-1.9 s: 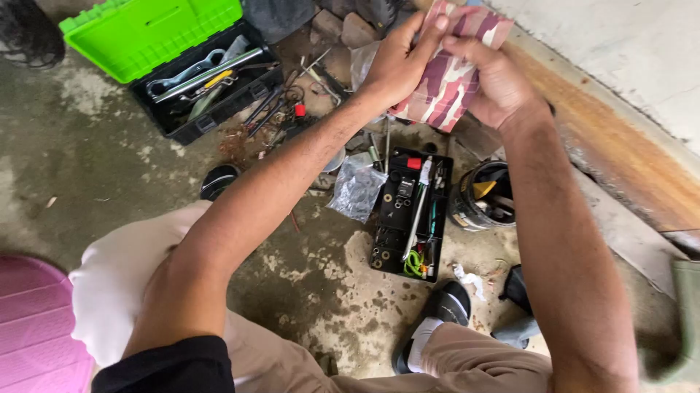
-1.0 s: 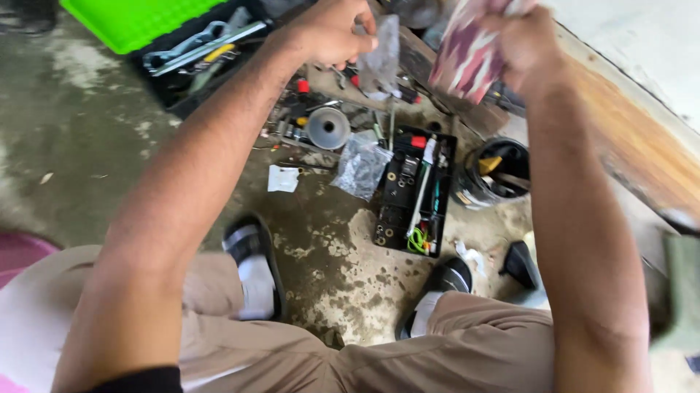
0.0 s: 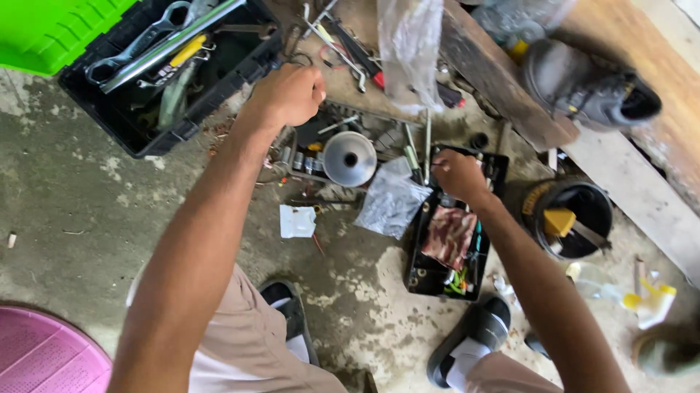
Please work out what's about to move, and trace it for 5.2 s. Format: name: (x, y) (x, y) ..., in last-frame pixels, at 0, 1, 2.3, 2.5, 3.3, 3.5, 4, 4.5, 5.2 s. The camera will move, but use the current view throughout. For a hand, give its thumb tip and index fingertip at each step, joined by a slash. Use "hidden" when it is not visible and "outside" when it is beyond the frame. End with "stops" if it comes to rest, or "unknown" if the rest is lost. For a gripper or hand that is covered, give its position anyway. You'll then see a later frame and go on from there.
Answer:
thin black rubber ring: hidden hidden hidden (376, 94) (427, 210) (445, 249) hidden hidden hidden
left hand: (319, 93)/(317, 95) (234, 73)/(240, 67) (273, 94)/(278, 83) (283, 101)/(285, 88) (437, 229)/(420, 245) (444, 229)/(434, 251) (470, 336)/(457, 337) (505, 359)/(482, 322) (500, 324)/(489, 307)
right hand: (436, 168)/(436, 164) (312, 76)/(312, 62) (380, 85)/(383, 82) (400, 94)/(402, 90) (438, 232)/(441, 232) (468, 260)/(471, 257) (471, 326)/(477, 313) (503, 336)/(504, 332) (538, 331)/(527, 345)

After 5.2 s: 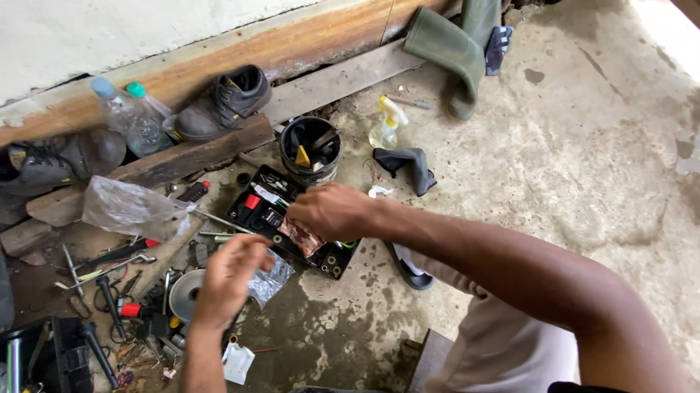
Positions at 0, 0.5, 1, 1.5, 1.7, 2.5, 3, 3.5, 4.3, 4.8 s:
pink camouflage cloth: (301, 236) (301, 236) (301, 236) (301, 236) (301, 236) (301, 227) (283, 228) (227, 258) (289, 254) (283, 228)
thin black rubber ring: hidden (287, 259) (290, 253) (290, 254) hidden hidden hidden (247, 300) hidden hidden
left hand: (258, 250)/(271, 245) (264, 248)/(275, 257) (270, 254)/(279, 258) (279, 250)/(288, 261) (266, 258)/(275, 264) (210, 262)/(227, 269) (211, 256)/(227, 263) (247, 256)/(256, 269) (272, 249)/(289, 263) (258, 242)/(271, 250)
right hand: (295, 219)/(309, 227) (300, 242)/(299, 237) (305, 239)/(309, 238) (302, 253)/(301, 250) (280, 246)/(275, 248) (310, 232)/(322, 213) (281, 233)/(284, 235) (237, 282)/(232, 261) (299, 259)/(297, 251) (294, 242)/(300, 232)

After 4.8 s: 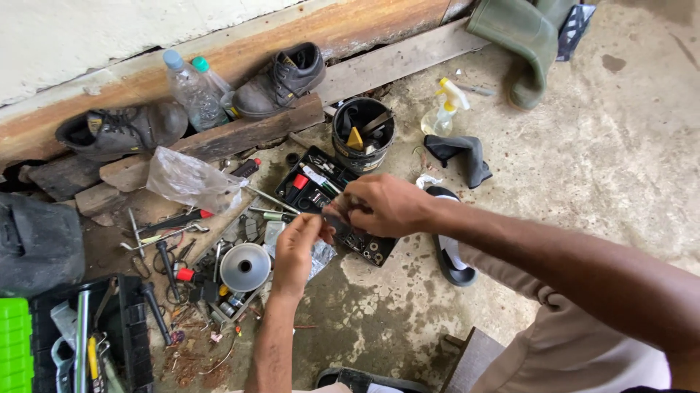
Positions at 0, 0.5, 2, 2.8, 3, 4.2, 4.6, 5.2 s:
pink camouflage cloth: (343, 207) (334, 200) (337, 201) (339, 191) (345, 181) (334, 209) (347, 176) (344, 192)
left hand: (316, 220)/(328, 229) (304, 211)/(318, 221) (321, 226)/(322, 227) (317, 223)/(320, 225) (323, 226)/(325, 223) (334, 233)/(328, 238) (321, 230)/(322, 229) (312, 226)/(318, 226)
right hand: (353, 222)/(359, 213) (341, 202)/(348, 196) (353, 208)/(349, 197) (354, 200)/(354, 191) (358, 191)/(360, 181) (349, 217)/(350, 203) (360, 188)/(363, 173) (358, 201)/(360, 191)

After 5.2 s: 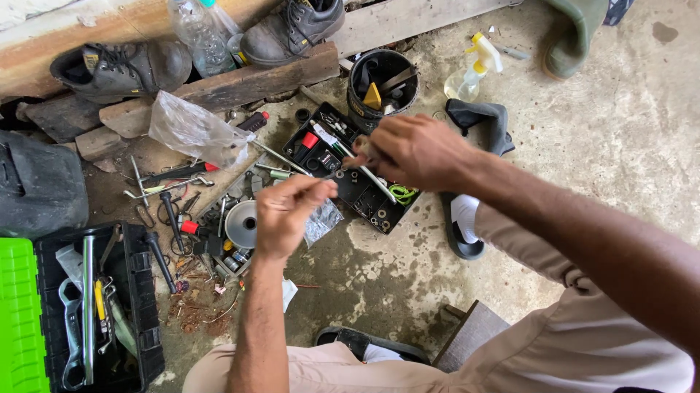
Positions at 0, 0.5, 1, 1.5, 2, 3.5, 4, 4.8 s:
pink camouflage cloth: (363, 153) (348, 174) (363, 154) (357, 157) (371, 184) (372, 201) stops
small clear plastic bag: (322, 222) (322, 222) (322, 222) (322, 222) (322, 222) (322, 222) (321, 213) (333, 199)
thin black rubber ring: hidden hidden hidden (329, 171) (288, 162) (339, 173) (336, 172) (318, 183)
left hand: (329, 187)/(335, 187) (356, 196)/(350, 203) (352, 194)/(349, 187) (314, 175)/(326, 179) (274, 167)/(287, 170) (306, 208)/(289, 187) (308, 218)/(302, 201) (321, 202)/(320, 200)
right hand: (378, 164)/(381, 153) (366, 183)/(370, 171) (378, 165)/(383, 152) (371, 170)/(375, 161) (381, 199)/(387, 189) (344, 173)/(342, 166) (341, 176)/(338, 169) (328, 179)/(323, 175)

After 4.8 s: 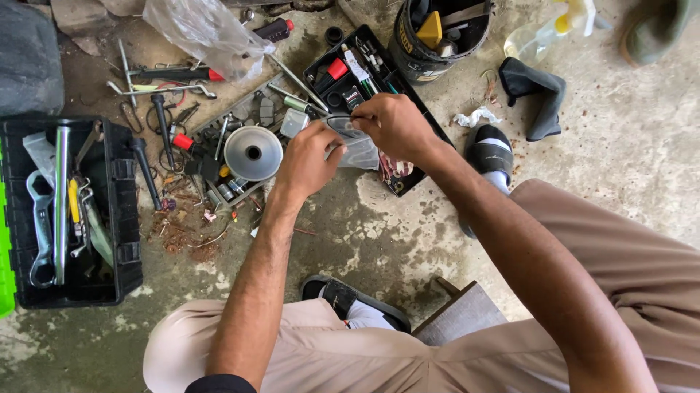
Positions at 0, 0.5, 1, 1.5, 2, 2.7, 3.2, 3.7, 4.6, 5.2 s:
small clear plastic bag: (354, 147) (344, 151) (288, 118) (321, 165) (299, 175) (300, 181) stops
thin black rubber ring: (167, 95) (167, 95) (167, 95) (167, 95) (167, 95) (167, 95) (167, 95) (167, 95) (226, 121) (273, 142)
left hand: (341, 149)/(341, 146) (336, 155)/(337, 147) (284, 128)/(276, 125) (304, 174)/(302, 171) (279, 184)/(275, 175) (127, 210)/(117, 191) (66, 211)/(53, 196) (64, 204)/(39, 193) (97, 181)/(92, 170) (192, 169)/(198, 173)
right hand: (356, 123)/(351, 118) (348, 136)/(343, 131) (342, 135)/(335, 110) (347, 154)/(342, 142) (327, 167)/(319, 157) (229, 170)/(222, 165) (169, 145)/(153, 134) (162, 154)/(164, 136) (163, 183)/(147, 170) (222, 217)/(204, 192)

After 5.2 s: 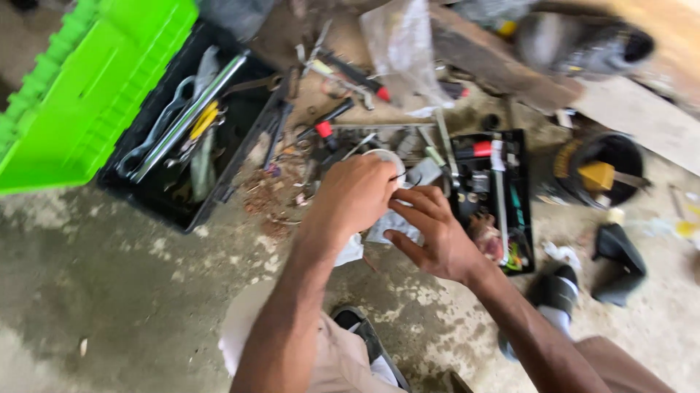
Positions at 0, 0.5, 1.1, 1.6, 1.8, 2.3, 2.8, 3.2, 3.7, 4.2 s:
pink camouflage cloth: (486, 238) (486, 238) (486, 238) (486, 238) (483, 243) (489, 255) (665, 218) outside (660, 202) (583, 197)
thin black rubber ring: (405, 178) (425, 218) hidden hidden hidden (457, 180) hidden hidden hidden hidden
left hand: (394, 184)/(388, 187) (437, 244)/(431, 240) (350, 246)/(348, 239) (396, 268)/(391, 258) (431, 252)/(426, 244) (503, 233)/(496, 221) (500, 157)/(486, 101) outside/(631, 141) (564, 156)/(551, 76) (526, 162)/(510, 100)
right hand: (388, 236)/(388, 207) (442, 294)/(446, 262) (515, 246)/(513, 233) (498, 226)/(498, 216) (470, 229)/(474, 196) (478, 222)/(477, 227) (696, 127)/(654, 141) outside/(673, 113) (673, 123)/(683, 109) (555, 163)/(551, 127)

